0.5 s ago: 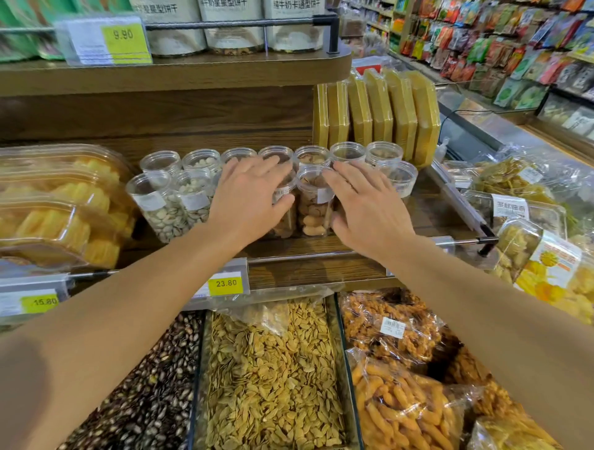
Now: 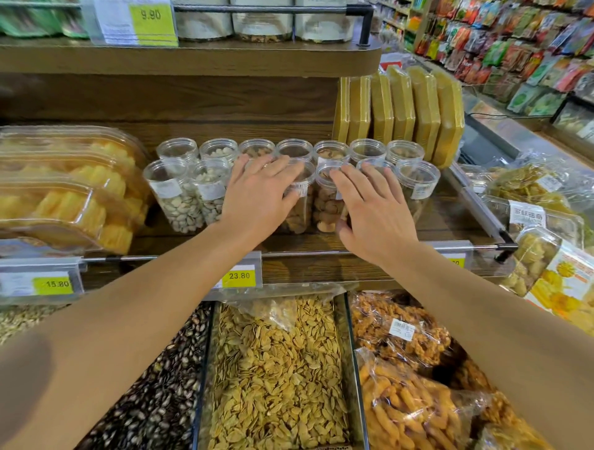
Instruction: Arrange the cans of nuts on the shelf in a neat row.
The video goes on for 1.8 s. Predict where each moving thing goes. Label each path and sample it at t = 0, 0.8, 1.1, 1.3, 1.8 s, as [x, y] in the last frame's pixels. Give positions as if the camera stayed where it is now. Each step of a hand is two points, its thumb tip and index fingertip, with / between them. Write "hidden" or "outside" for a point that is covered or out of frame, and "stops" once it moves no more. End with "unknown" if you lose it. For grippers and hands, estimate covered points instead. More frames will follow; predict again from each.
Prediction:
left hand: [295, 186]/[298, 158] [247, 207]/[233, 160] [194, 197]/[185, 158] [208, 184]/[203, 150] [210, 181]/[210, 158]
right hand: [340, 220]/[336, 170] [296, 223]/[289, 169] [244, 203]/[237, 154] [231, 190]/[229, 147] [232, 191]/[229, 152]

